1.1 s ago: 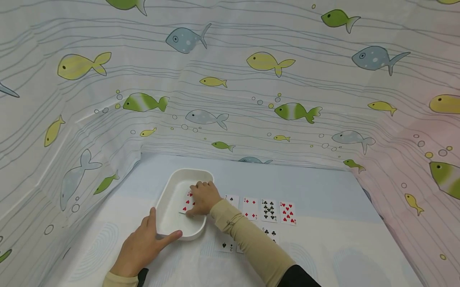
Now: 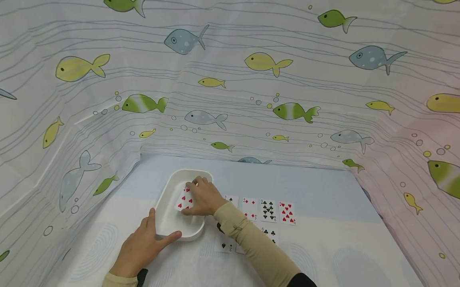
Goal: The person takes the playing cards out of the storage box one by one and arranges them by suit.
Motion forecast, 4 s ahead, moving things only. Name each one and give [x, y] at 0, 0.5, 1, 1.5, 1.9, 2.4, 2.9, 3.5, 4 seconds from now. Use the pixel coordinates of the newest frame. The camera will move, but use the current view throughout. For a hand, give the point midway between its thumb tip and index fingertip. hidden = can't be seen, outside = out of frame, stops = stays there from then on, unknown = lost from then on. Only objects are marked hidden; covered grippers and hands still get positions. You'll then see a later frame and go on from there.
six of hearts playing card: [187, 200] [190, 198] [200, 200] [217, 207] [228, 213] [243, 216] [263, 216] [286, 232] [290, 243]
right hand: [179, 199] [182, 197] [193, 199] [208, 207] [220, 213] [236, 215] [256, 215] [279, 232] [283, 244]

